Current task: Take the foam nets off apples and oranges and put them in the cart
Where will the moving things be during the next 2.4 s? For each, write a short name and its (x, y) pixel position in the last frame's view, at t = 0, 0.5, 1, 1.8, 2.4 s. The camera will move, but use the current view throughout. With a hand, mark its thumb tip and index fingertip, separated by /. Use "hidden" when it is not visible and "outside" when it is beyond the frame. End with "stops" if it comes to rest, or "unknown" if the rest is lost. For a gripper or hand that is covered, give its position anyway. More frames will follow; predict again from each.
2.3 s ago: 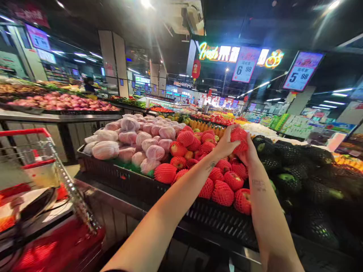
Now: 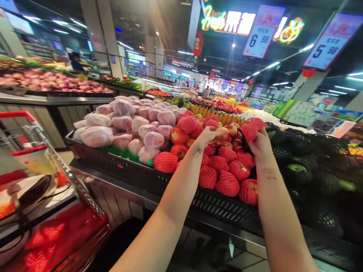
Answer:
red foam net: (252, 128) (242, 130) (233, 134) (233, 131) (236, 142)
red-yellow apple: (221, 134) (224, 127) (229, 137) (234, 132) (236, 142)
left hand: (225, 132)/(219, 129) (218, 120)/(224, 125) (226, 126)/(236, 133) (228, 125)/(231, 129) (235, 145)/(233, 139)
right hand: (249, 130)/(256, 123) (235, 135)/(242, 124) (233, 144)/(232, 130) (226, 140)/(235, 122) (229, 143)/(239, 141)

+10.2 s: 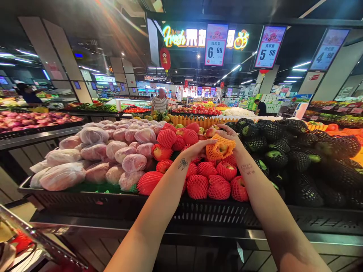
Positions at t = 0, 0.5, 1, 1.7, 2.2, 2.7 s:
orange foam net: (220, 148) (207, 135) (213, 137) (223, 133) (197, 133) (182, 112)
red-yellow apple: (214, 150) (207, 137) (213, 137) (223, 133) (197, 135) (182, 114)
left hand: (216, 140)/(218, 144) (202, 127)/(208, 132) (209, 133)/(202, 132) (206, 139)/(204, 139) (198, 128)/(198, 130) (189, 115)/(174, 111)
right hand: (217, 132)/(218, 127) (223, 124)/(214, 126) (205, 147)/(209, 128) (222, 126)/(223, 126) (214, 129)/(215, 126) (220, 129)/(225, 121)

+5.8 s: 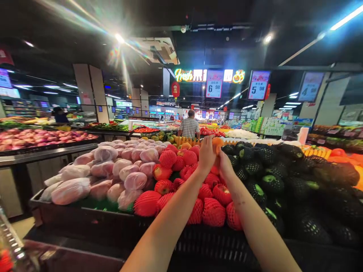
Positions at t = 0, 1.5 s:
orange foam net: (217, 144) (217, 156)
left hand: (213, 148)/(216, 140) (216, 152)/(217, 155)
right hand: (214, 148)/(210, 150) (213, 161)/(219, 156)

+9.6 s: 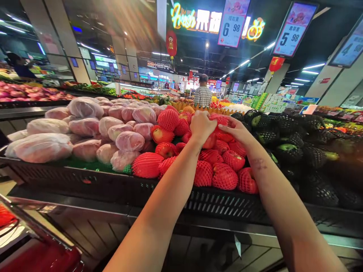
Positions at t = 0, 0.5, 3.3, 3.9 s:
red foam net: (221, 125) (239, 118) (236, 126) (226, 118)
left hand: (213, 119)/(211, 121) (228, 107)/(229, 111) (223, 113)/(231, 122) (217, 110)/(222, 115)
right hand: (218, 126)/(216, 118) (233, 121)/(230, 115) (236, 112)/(233, 117) (229, 112)/(220, 118)

